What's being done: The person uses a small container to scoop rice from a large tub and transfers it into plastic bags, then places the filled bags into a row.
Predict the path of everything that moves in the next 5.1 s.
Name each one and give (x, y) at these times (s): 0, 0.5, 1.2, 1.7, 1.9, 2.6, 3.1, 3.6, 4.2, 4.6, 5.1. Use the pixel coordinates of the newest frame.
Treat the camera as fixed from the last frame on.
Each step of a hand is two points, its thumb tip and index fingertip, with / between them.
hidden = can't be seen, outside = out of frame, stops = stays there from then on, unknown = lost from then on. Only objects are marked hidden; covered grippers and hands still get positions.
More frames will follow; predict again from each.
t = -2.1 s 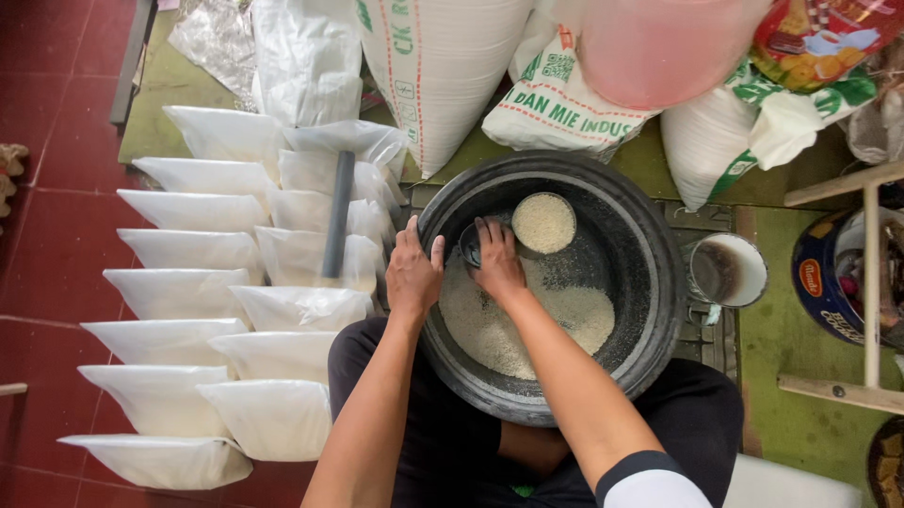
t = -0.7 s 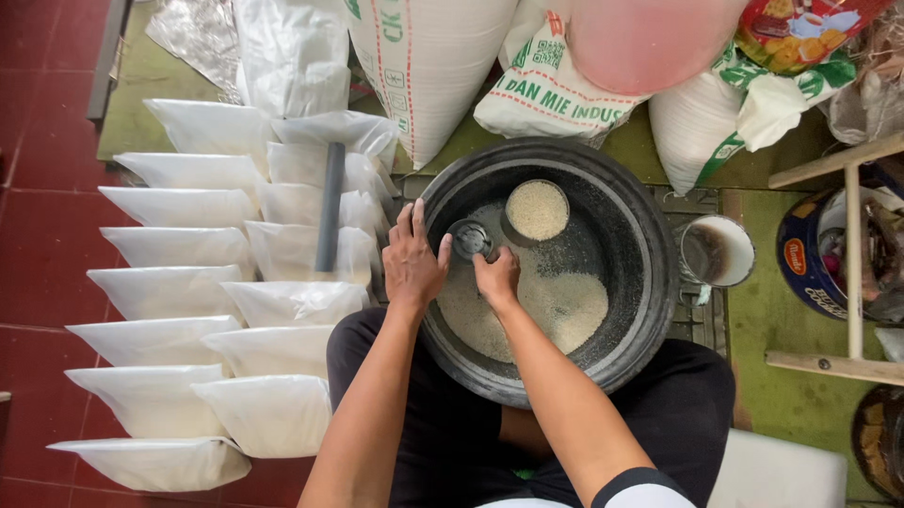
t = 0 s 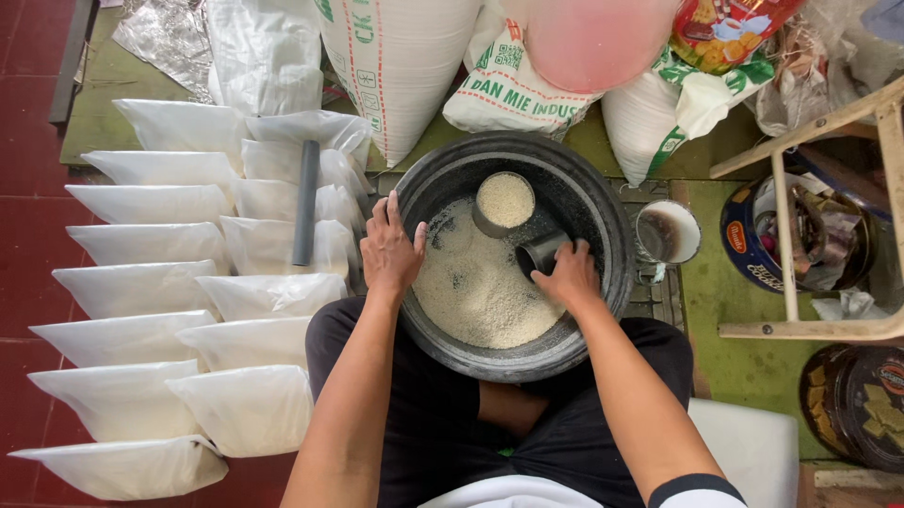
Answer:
small metal scoop cup: (541, 255) (531, 258) (491, 322) (505, 282) (541, 230) (547, 147) (559, 234) (439, 254) (477, 312) (546, 213) (555, 147)
right hand: (534, 273)/(561, 260) (529, 285)/(546, 241) (515, 349)/(491, 298) (508, 299)/(531, 261) (531, 254)/(568, 214) (546, 184)/(563, 133) (555, 264)/(570, 221) (451, 280)/(445, 245) (481, 334)/(489, 294) (529, 232)/(574, 206) (549, 178)/(572, 145)

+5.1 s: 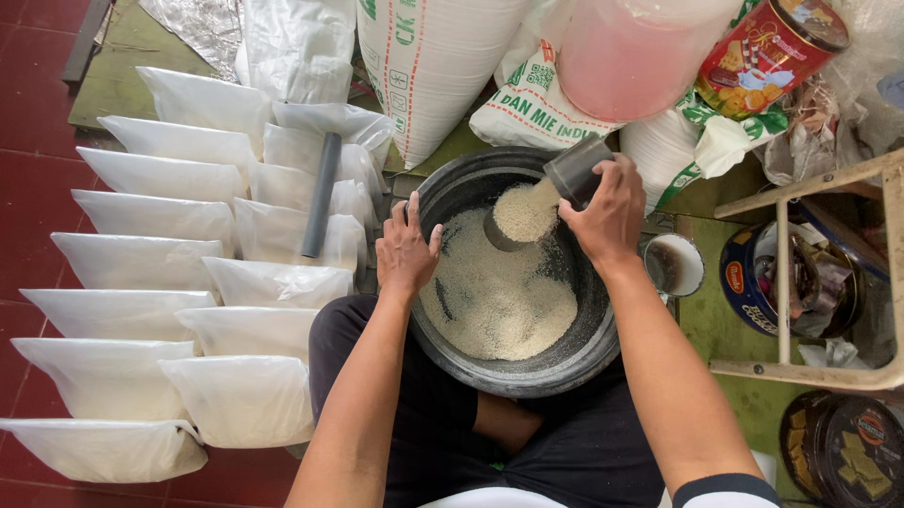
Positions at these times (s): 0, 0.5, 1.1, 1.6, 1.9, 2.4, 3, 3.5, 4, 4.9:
small metal scoop cup: (579, 169) (580, 206) (451, 293) stops
gray plastic pipe: (322, 195) (322, 195) (322, 195) (322, 195) (323, 185) (330, 170) (530, 255) (536, 233) (533, 210) (527, 213)
left hand: (440, 227)/(413, 195) (438, 225)/(414, 194) (439, 224)/(413, 192) (398, 200)/(383, 190) (339, 225)/(302, 225) (336, 207)/(310, 216) (486, 263)/(483, 239) (492, 242)/(489, 223) (495, 218)/(489, 196) (500, 221)/(484, 193)
right hand: (570, 199)/(598, 170) (576, 222)/(622, 219) (467, 297)/(472, 286) (553, 327)/(559, 312) (566, 319)/(569, 316) (566, 318)/(570, 315) (547, 329)/(558, 279) (538, 293)/(554, 243) (546, 269)/(557, 220) (539, 254)/(554, 215)

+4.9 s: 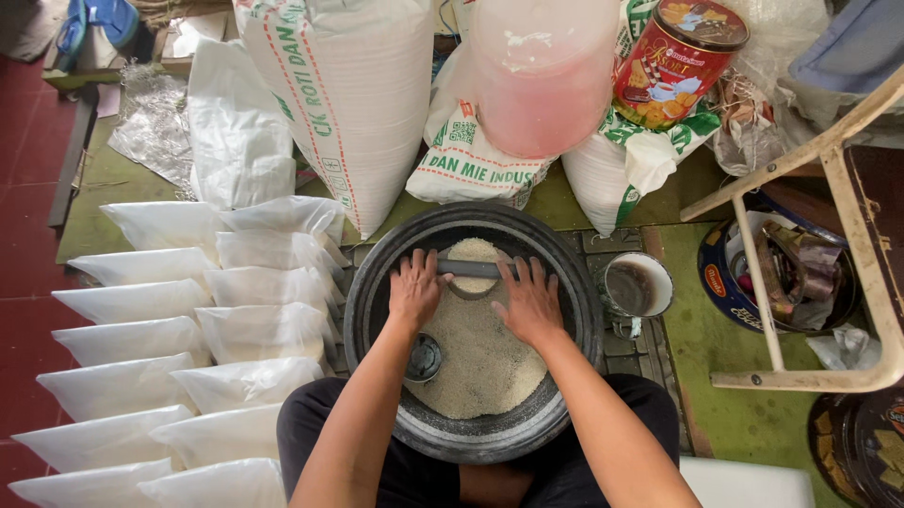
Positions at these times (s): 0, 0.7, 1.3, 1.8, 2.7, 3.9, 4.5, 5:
gray plastic pipe: (472, 268) (473, 272) (478, 252) (476, 259) (474, 286) (437, 354) (271, 278) (282, 281)
left hand: (452, 278)/(432, 254) (469, 314)/(457, 269) (482, 293)/(462, 248) (479, 291)/(463, 254) (492, 302)/(480, 263) (415, 351)/(411, 327) (278, 301)/(256, 287) (322, 273)/(312, 256)
right hand: (496, 305)/(502, 263) (488, 314)/(501, 266) (471, 292)/(501, 249) (477, 304)/(499, 258) (451, 340)/(464, 328) (464, 393)/(467, 353) (478, 396)/(485, 386) (484, 396)/(487, 389)

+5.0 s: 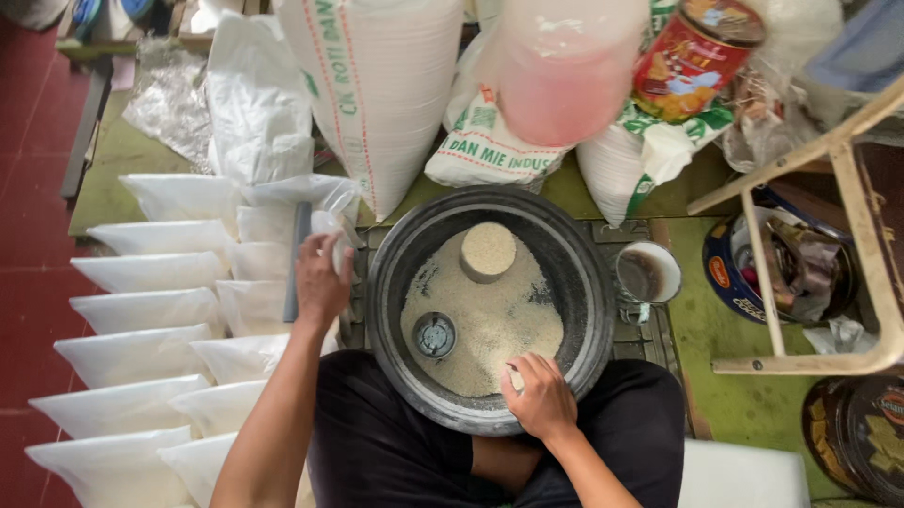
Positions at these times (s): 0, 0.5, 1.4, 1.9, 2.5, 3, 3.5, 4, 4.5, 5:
clear plastic bag: hidden hidden (729, 505) (731, 505) outside (844, 445) (582, 352) (437, 318) (379, 292) (394, 298)
left hand: (349, 250)/(339, 233) (432, 315)/(414, 287) (405, 321)/(401, 291) (418, 325)/(406, 295) (420, 327)/(408, 297) (423, 324)/(407, 294) (491, 383)/(455, 304) (361, 294)/(360, 298) (283, 270)/(278, 270) (288, 264)/(288, 264)
right hand: (504, 374)/(507, 367) (516, 379)/(527, 369) outside outside outside outside (475, 311)/(498, 327) (534, 342)/(554, 328) (487, 329)/(514, 314) (492, 321)/(487, 320)

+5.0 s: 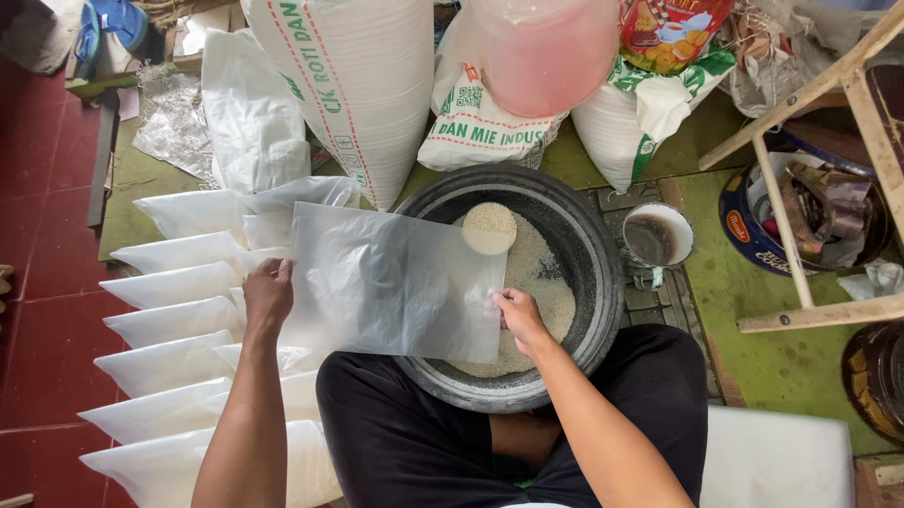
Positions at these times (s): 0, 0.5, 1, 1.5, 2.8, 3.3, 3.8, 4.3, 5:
clear plastic bag: (395, 282) (396, 299) (391, 319) (451, 260) (476, 151) (481, 142) (483, 153) (489, 162) (511, 187)
left hand: (290, 260)/(290, 260) (481, 320)/(465, 302) (451, 323)/(448, 317) (415, 238)/(407, 235) (451, 226)/(457, 214) (447, 201)/(455, 200) (453, 221)/(455, 216) (459, 232)/(459, 221) (462, 232)/(456, 227)
right hand: (495, 296)/(491, 296) (470, 310)/(470, 311) (452, 353)/(467, 348) (510, 247)/(523, 255) (528, 207)/(535, 207) (549, 188)/(538, 192) (532, 210)/(530, 204) (526, 219)/(524, 211) (519, 234)/(518, 225)

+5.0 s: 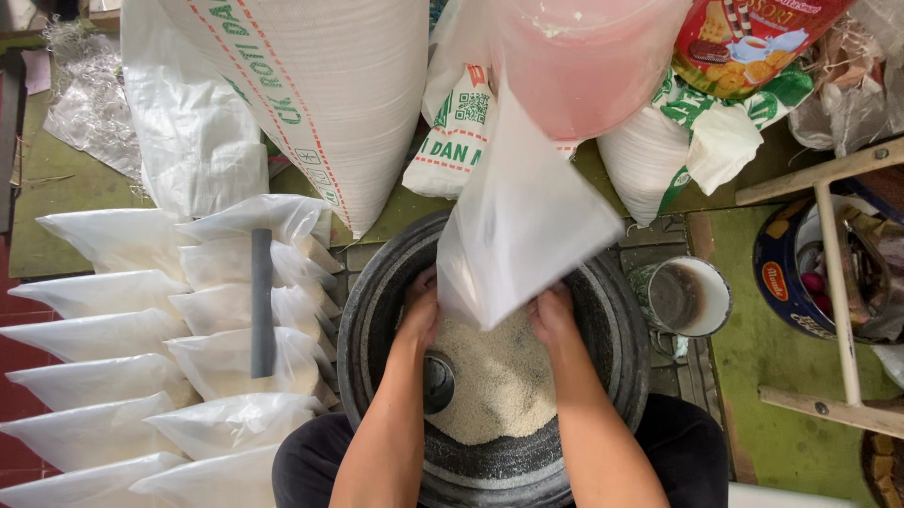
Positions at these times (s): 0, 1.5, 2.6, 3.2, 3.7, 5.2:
large metal measuring cup: hidden hidden (521, 490) (524, 460) (524, 370) (753, 295)
clear plastic bag: (516, 219) (508, 251) (499, 343) (498, 429) (498, 417) (495, 384)
left hand: (454, 278)/(447, 266) (489, 339)/(477, 284) (519, 487)/(485, 454) (459, 449)/(476, 470) (513, 471)/(458, 384) (328, 370)/(301, 336)
right hand: (521, 272)/(520, 259) (495, 336)/(522, 278) outside/(561, 432) outside/(543, 404) (566, 393)/(547, 366) (706, 315)/(816, 290)

